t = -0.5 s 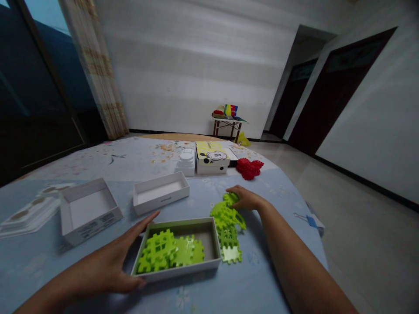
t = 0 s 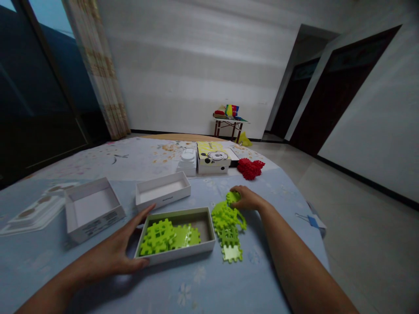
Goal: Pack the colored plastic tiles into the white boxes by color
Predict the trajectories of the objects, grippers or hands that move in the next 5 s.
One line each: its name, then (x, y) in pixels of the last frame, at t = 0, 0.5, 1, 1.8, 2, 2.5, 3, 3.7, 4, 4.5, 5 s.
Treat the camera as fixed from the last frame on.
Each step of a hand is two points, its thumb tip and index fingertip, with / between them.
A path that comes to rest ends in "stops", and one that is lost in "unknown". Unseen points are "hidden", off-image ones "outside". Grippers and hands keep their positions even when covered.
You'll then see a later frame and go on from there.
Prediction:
solid green square tile: (232, 199) (192, 224) (184, 232) (183, 234) (182, 234) (182, 234) (182, 234) (182, 234) (182, 234) (182, 234) hidden
green window tile: hidden hidden hidden hidden hidden hidden (239, 210) (232, 196) (227, 206) (222, 196) (175, 234)
left hand: (141, 256)/(152, 206) (143, 258)/(153, 206) (142, 259)/(158, 210) (168, 245)/(176, 231) (169, 246)/(176, 233) (145, 218)/(148, 211) (142, 215)/(143, 211) (142, 215)/(145, 213) (142, 216)/(145, 214) (153, 226)/(156, 218) (153, 232)/(161, 221)
right hand: (233, 206)/(230, 191) (191, 242)/(184, 213) (178, 254)/(175, 221) (196, 234)/(185, 225) (204, 220)/(192, 213) (217, 212)/(215, 198) (238, 215)/(233, 196) (231, 206)/(230, 189) (226, 212)/(224, 197) (224, 207)/(217, 186) (187, 250)/(161, 222)

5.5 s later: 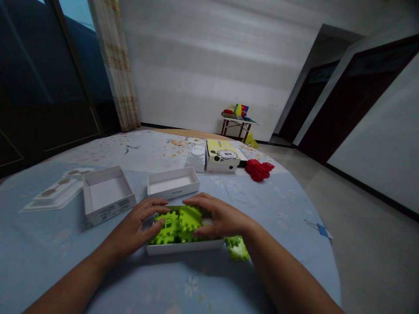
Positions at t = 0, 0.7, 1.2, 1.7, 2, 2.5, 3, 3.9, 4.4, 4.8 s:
plain green tile: (193, 215) (214, 222) (213, 222) (213, 223) (212, 224) (211, 224) (210, 222) (209, 221) (206, 225) (208, 222)
left hand: (164, 221)/(170, 213) (175, 233)/(181, 214) (175, 236)/(182, 218) (175, 236)/(181, 220) (174, 236)/(181, 219) (174, 236)/(181, 219) (174, 237)/(181, 219) (176, 237)/(185, 223) stops
right hand: (197, 236)/(182, 202) (220, 238)/(203, 216) (217, 230)/(205, 214) (215, 235)/(203, 217) (215, 232)/(208, 214) (217, 228)/(215, 213) (218, 223)/(214, 207) (216, 222)/(209, 214) (206, 237)/(197, 219) (212, 231)/(203, 215)

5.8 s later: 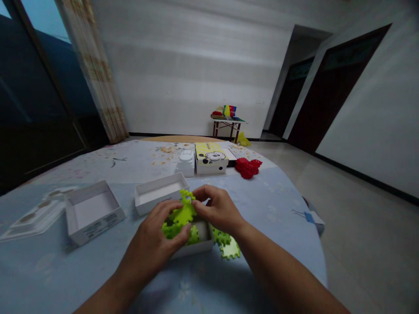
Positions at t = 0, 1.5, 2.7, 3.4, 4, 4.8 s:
plain green tile: (183, 215) (175, 203) (202, 222) (197, 227) (195, 228) (199, 224)
green tile with round hole: (187, 198) (200, 229) hidden hidden hidden hidden
left hand: (188, 222)/(186, 206) (179, 211)/(172, 196) (201, 229)/(210, 212) (187, 239)/(185, 226) (185, 241)/(183, 227) (148, 199)/(143, 202)
right hand: (194, 204)/(189, 200) (204, 203)/(203, 199) (219, 184)/(214, 182) (197, 230)/(195, 224) (199, 229)/(194, 223) (224, 221)/(219, 201)

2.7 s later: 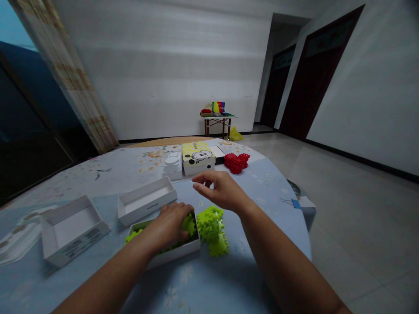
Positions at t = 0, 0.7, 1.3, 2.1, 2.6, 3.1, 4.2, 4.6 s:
plain green tile: (189, 225) (183, 231) (183, 232) (186, 228) (186, 228) (186, 228) (186, 228) hidden
small green toothed tile: hidden hidden hidden (211, 211) (207, 213) (207, 213) (202, 201) (182, 223)
left hand: (185, 233)/(196, 214) (170, 245)/(170, 232) (169, 247)/(168, 233) (128, 210)/(126, 213) (127, 219)/(127, 221) (129, 220)/(131, 221) (133, 222)/(135, 223) (134, 222)/(136, 224)
right hand: (195, 186)/(192, 184) (181, 235)/(180, 228) (185, 233)/(180, 228) (211, 220)/(205, 201) (206, 224)/(199, 205) (206, 225)/(203, 211) (207, 213)/(201, 195) (188, 237)/(179, 211)

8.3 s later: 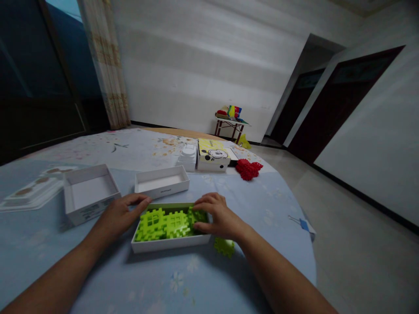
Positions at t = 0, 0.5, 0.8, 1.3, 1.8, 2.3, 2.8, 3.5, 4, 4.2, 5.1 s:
green cutout tile: hidden (225, 213) (223, 211) (222, 210) (220, 212) (224, 206) (214, 195) (164, 203) (159, 210) (164, 211) (176, 207)
left hand: (152, 202)/(151, 203) (153, 202)/(152, 204) (154, 201)/(152, 203) (153, 202)/(152, 204) (160, 212)/(159, 213) (154, 202)/(155, 204) (145, 196)/(148, 201) (149, 202)/(152, 203) (155, 216)/(159, 200) (154, 210)/(157, 200) (152, 203)/(153, 203)
right hand: (194, 230)/(191, 209) (215, 205)/(213, 196) (221, 219)/(222, 202) (221, 221)/(219, 202) (222, 218)/(217, 210) (228, 204)/(224, 206) (221, 196)/(214, 188) (176, 204)/(168, 196) (169, 209)/(161, 199) (174, 208)/(167, 200) (217, 229)/(216, 219)

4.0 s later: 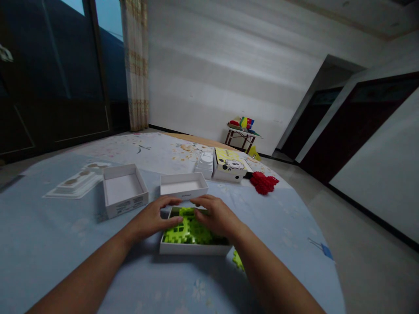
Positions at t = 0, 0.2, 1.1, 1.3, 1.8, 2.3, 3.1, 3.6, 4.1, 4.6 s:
white box with green tiles: (196, 232) (196, 232) (196, 232) (196, 232) (196, 232) (196, 232) (196, 232) (196, 231) (204, 225) (211, 217)
green cutout tile: (187, 213) (192, 214) (203, 212) stops
solid green square tile: (238, 261) (238, 261) (238, 261) (241, 258) (245, 229) (186, 205) (184, 210) stops
left hand: (182, 217)/(183, 203) (181, 212)/(181, 202) (179, 205)/(177, 205) (179, 206)/(177, 206) (179, 205)/(178, 207) (172, 198)/(173, 203) (176, 200)/(176, 203) (190, 212)/(190, 212) (186, 197)/(184, 199) (171, 197)/(171, 191)
right hand: (195, 213)/(187, 202) (199, 213)/(192, 204) (239, 240)/(236, 230) (245, 260)/(235, 242) (248, 223)/(247, 221) (196, 204)/(196, 203) (222, 207)/(221, 205) (222, 211)/(218, 214) (227, 205)/(224, 208) (240, 197)/(237, 203)

